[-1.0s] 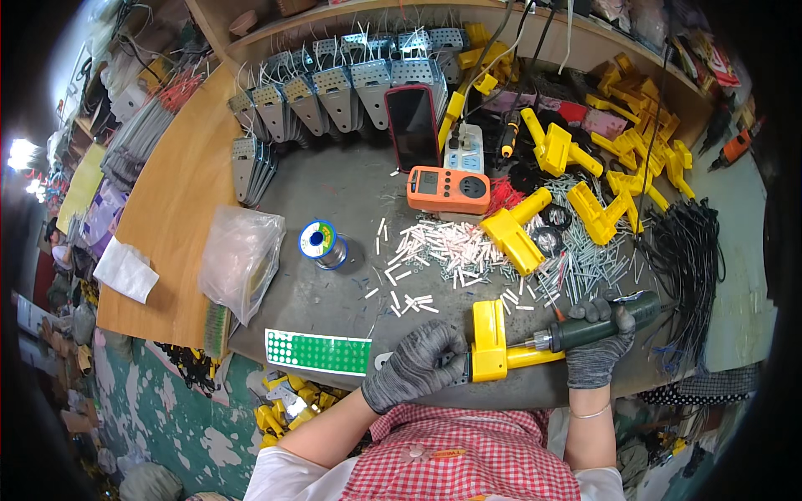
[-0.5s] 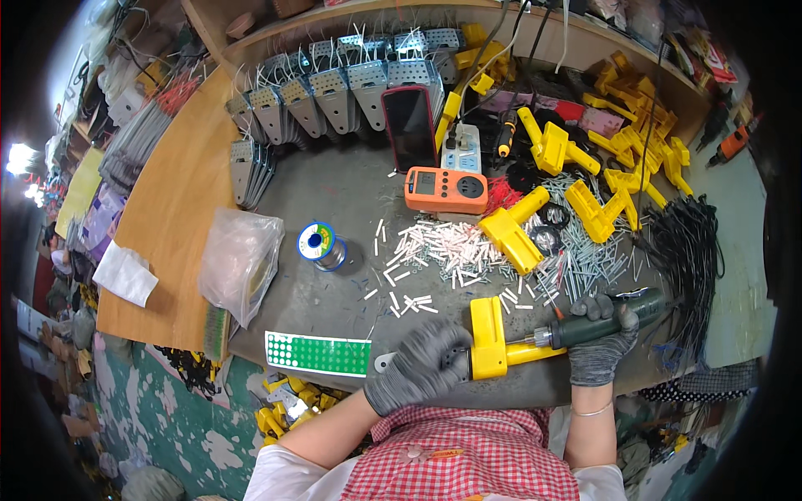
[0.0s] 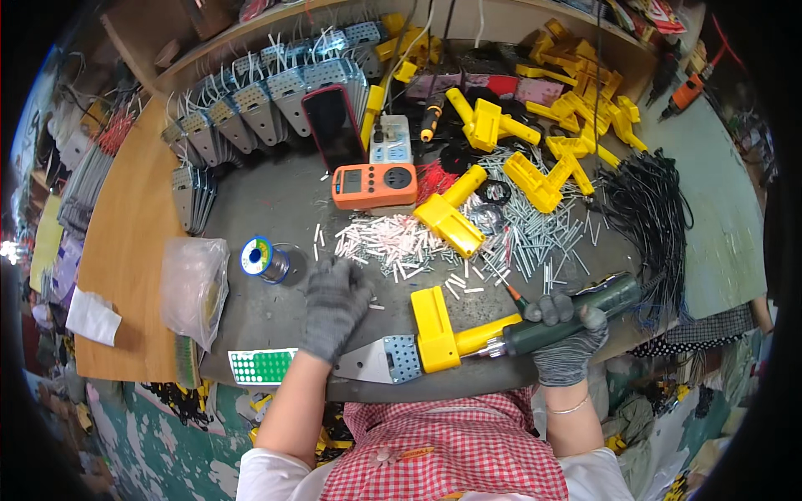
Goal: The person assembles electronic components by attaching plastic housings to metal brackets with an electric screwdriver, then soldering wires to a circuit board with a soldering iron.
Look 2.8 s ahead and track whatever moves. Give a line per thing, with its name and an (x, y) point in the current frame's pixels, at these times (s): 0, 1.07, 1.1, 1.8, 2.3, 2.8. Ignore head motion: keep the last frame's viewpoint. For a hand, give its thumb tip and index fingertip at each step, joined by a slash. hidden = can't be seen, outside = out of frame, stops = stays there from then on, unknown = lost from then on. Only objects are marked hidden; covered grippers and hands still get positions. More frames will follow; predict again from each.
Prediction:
yellow plastic housing with metal bracket: (436, 341) (408, 338) (409, 337) (411, 335) (404, 340) (416, 373)
dark green electric screwdriver: (560, 321) (543, 324) (544, 323) (593, 205) (583, 198) (583, 198)
black power cord: hidden hidden hidden hidden (624, 268) (579, 316)
left hand: (368, 286)/(358, 280) (391, 370)/(386, 358) (393, 370)/(388, 358) (390, 370)/(385, 356) (385, 371)/(377, 355) (390, 383)/(384, 343)
right hand: (591, 309)/(578, 308) (559, 318)/(550, 302) (560, 318)/(551, 302) (590, 202)/(593, 195) (635, 254)/(628, 256) (549, 368)/(543, 350)

